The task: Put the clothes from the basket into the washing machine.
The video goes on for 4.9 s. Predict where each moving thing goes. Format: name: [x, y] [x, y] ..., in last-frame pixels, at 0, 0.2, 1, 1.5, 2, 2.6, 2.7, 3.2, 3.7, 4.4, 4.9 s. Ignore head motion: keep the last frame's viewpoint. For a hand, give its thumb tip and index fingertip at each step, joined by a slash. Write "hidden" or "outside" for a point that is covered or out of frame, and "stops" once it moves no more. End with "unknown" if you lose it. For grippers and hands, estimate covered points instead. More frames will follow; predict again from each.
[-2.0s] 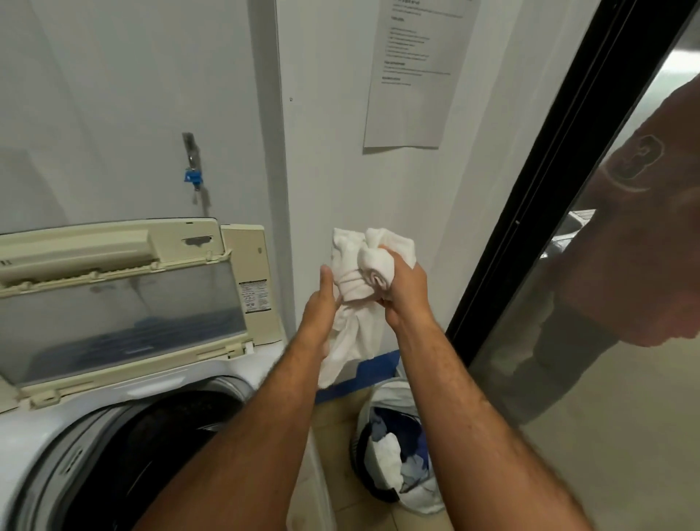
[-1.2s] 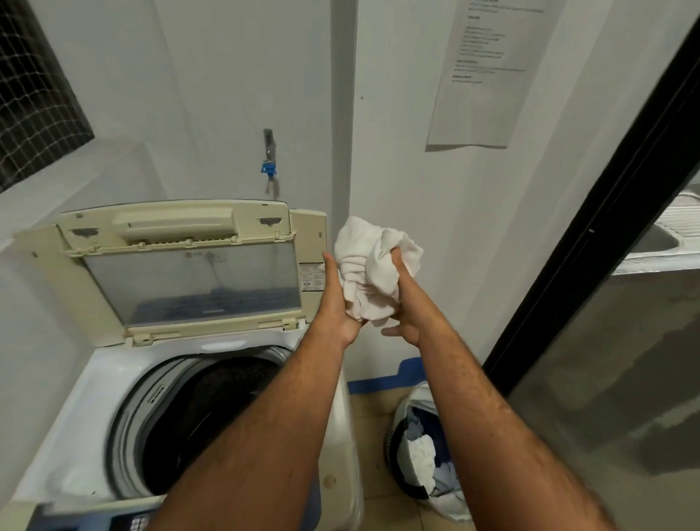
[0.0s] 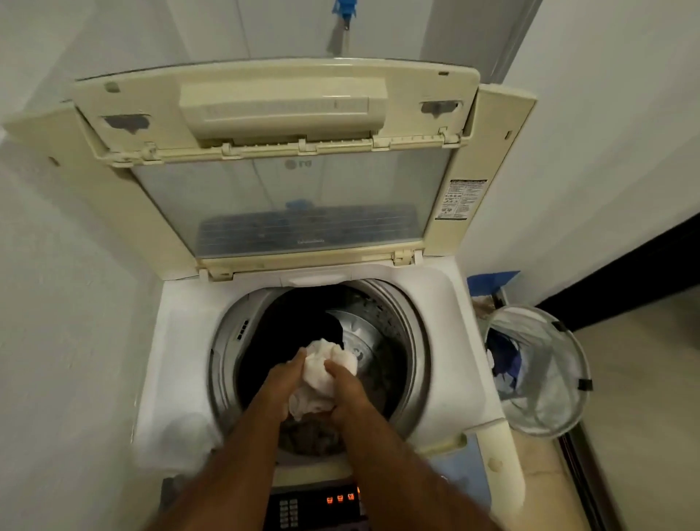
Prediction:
white garment: [320, 374] [349, 365] [348, 330] stops
white garment: [479, 370] [479, 370] [479, 370] [479, 370] [479, 370] [479, 370] [479, 370] [479, 370] [526, 359] [645, 298] [668, 218]
left hand: [306, 348]/[308, 371] [328, 339]/[337, 360] [510, 330]/[516, 346] [641, 386]/[636, 403] [598, 369]/[599, 375] [538, 361]/[526, 360] [524, 361]/[511, 362] [484, 368]/[479, 379] [513, 351]/[518, 364] [609, 274]/[610, 294] [661, 224]/[638, 225]
right hand: [317, 361]/[321, 379] [345, 352]/[340, 366] [548, 353]/[546, 358] [676, 438]/[678, 446] [648, 419]/[645, 425] [546, 373]/[546, 374] [528, 368]/[527, 370] [482, 364]/[483, 351] [541, 355]/[542, 362] outside/[699, 270] outside

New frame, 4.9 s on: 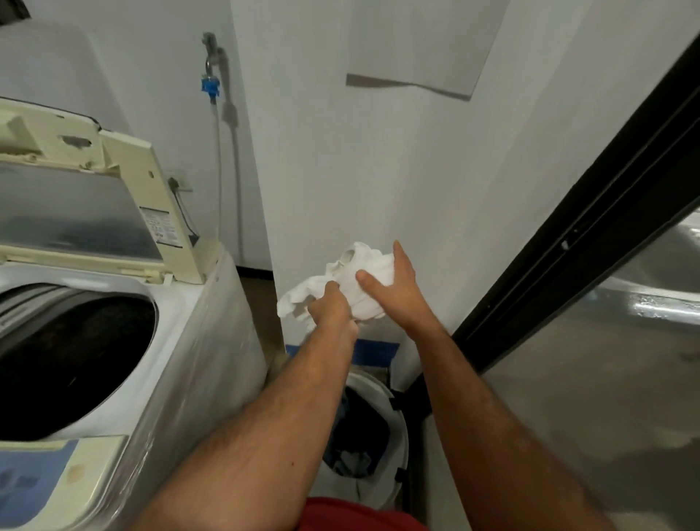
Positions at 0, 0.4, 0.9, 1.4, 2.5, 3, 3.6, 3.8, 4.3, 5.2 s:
white garment: [352, 280] [361, 237] [300, 243] [186, 263] outside [75, 350] [81, 393] [81, 393] [81, 393] hidden
left hand: [337, 282]/[337, 284] [317, 218]/[344, 231] [265, 219]/[300, 221] [151, 236]/[187, 237] outside outside [103, 297]/[115, 301] [171, 300]/[180, 302] [310, 352]/[313, 355] [344, 436]/[342, 436]
right hand: [355, 272]/[392, 244] [368, 213]/[365, 209] [328, 207]/[314, 216] [219, 224]/[194, 246] outside [64, 349]/[95, 303] [165, 300]/[186, 284] [242, 310]/[258, 299] [363, 379]/[373, 378] [357, 449]/[364, 446]

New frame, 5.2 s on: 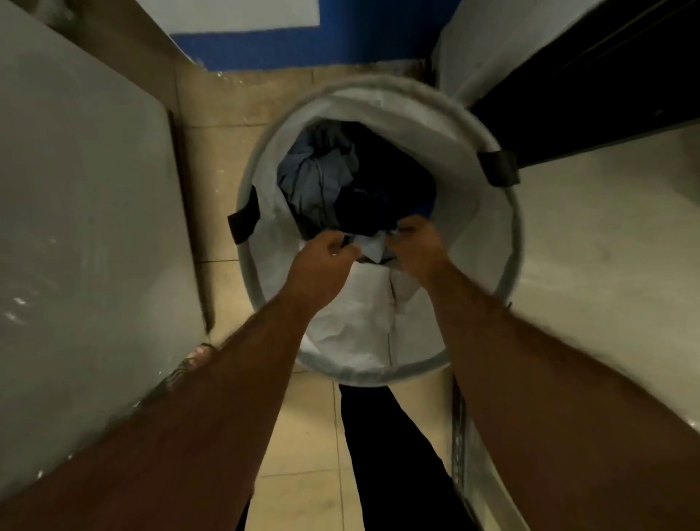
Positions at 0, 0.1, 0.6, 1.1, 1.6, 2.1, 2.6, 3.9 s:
navy, blue and grey shirt: [388, 192] [388, 192] [385, 188] [412, 200] hidden hidden hidden hidden
left hand: [357, 244]/[351, 240] [361, 241]/[353, 238] [348, 251]/[341, 247] [331, 192]/[337, 211] unknown
right hand: [385, 246]/[396, 234] [378, 232]/[400, 212] [399, 209]/[400, 216] [492, 165]/[502, 180] unknown

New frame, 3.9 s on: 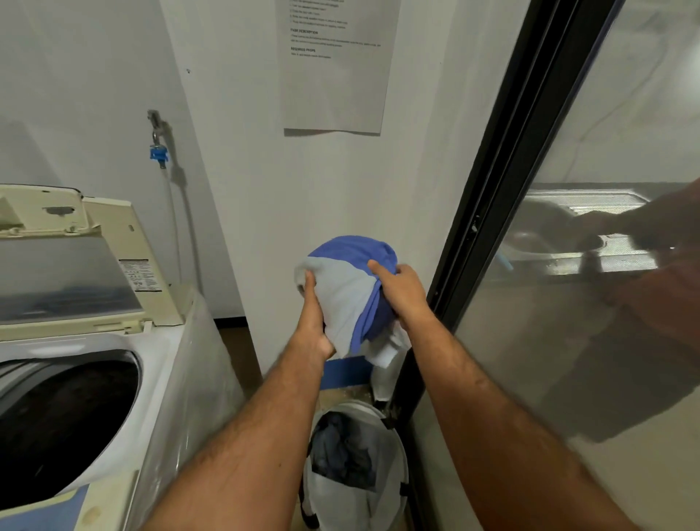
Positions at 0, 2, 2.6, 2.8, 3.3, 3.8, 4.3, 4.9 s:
navy, blue and grey shirt: [352, 293] [103, 400] [136, 455] [97, 464] [53, 466] stops
left hand: [311, 267]/[350, 283] outside outside outside outside [132, 307]/[137, 313] [303, 327]/[305, 334] [350, 418]/[347, 426]
right hand: [371, 261]/[381, 268] outside/[30, 373] [18, 442]/[84, 401] [4, 438]/[64, 407] [50, 370]/[78, 360] [191, 317]/[198, 318] [358, 350]/[362, 353] [370, 446]/[374, 448]

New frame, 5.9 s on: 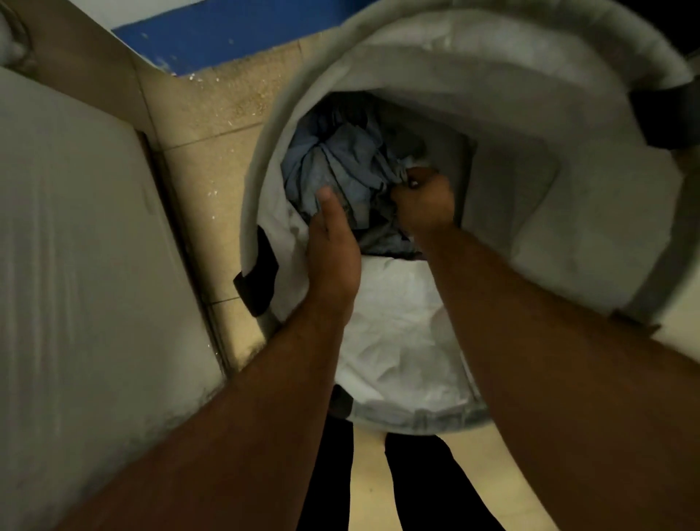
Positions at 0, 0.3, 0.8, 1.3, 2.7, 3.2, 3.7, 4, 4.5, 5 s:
grey-blue denim garment: [352, 170] [430, 190] hidden hidden hidden hidden hidden hidden hidden hidden
left hand: [319, 192]/[322, 195] [296, 127]/[319, 187] unknown
right hand: [397, 188]/[395, 188] [500, 150]/[501, 196] unknown

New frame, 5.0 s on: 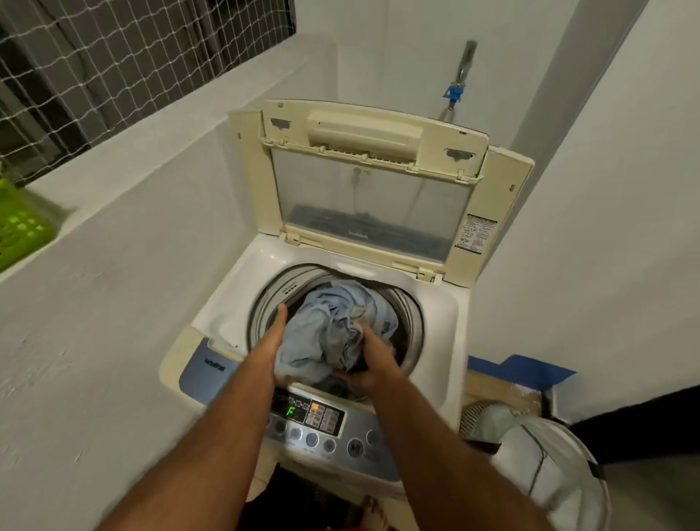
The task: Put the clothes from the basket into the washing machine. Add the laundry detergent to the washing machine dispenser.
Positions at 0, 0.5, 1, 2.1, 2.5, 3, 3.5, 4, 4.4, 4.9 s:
grey-blue denim garment: [332, 328] [350, 337] [353, 350] stops
left hand: [295, 307]/[310, 336] [303, 283]/[315, 312] [306, 271]/[305, 285] [335, 253]/[340, 267] [335, 254]/[342, 269] [336, 254]/[343, 269] [334, 259]/[344, 271] [330, 263]/[336, 271] [326, 272]/[331, 282] [306, 269]/[307, 275]
right hand: [345, 319]/[333, 328] [340, 309]/[329, 319] [365, 299]/[368, 310] [393, 268]/[378, 279] [395, 270]/[383, 277] [394, 270]/[382, 278] [394, 270]/[381, 277] [377, 278]/[369, 283] [375, 288]/[367, 295] [361, 289]/[362, 300]

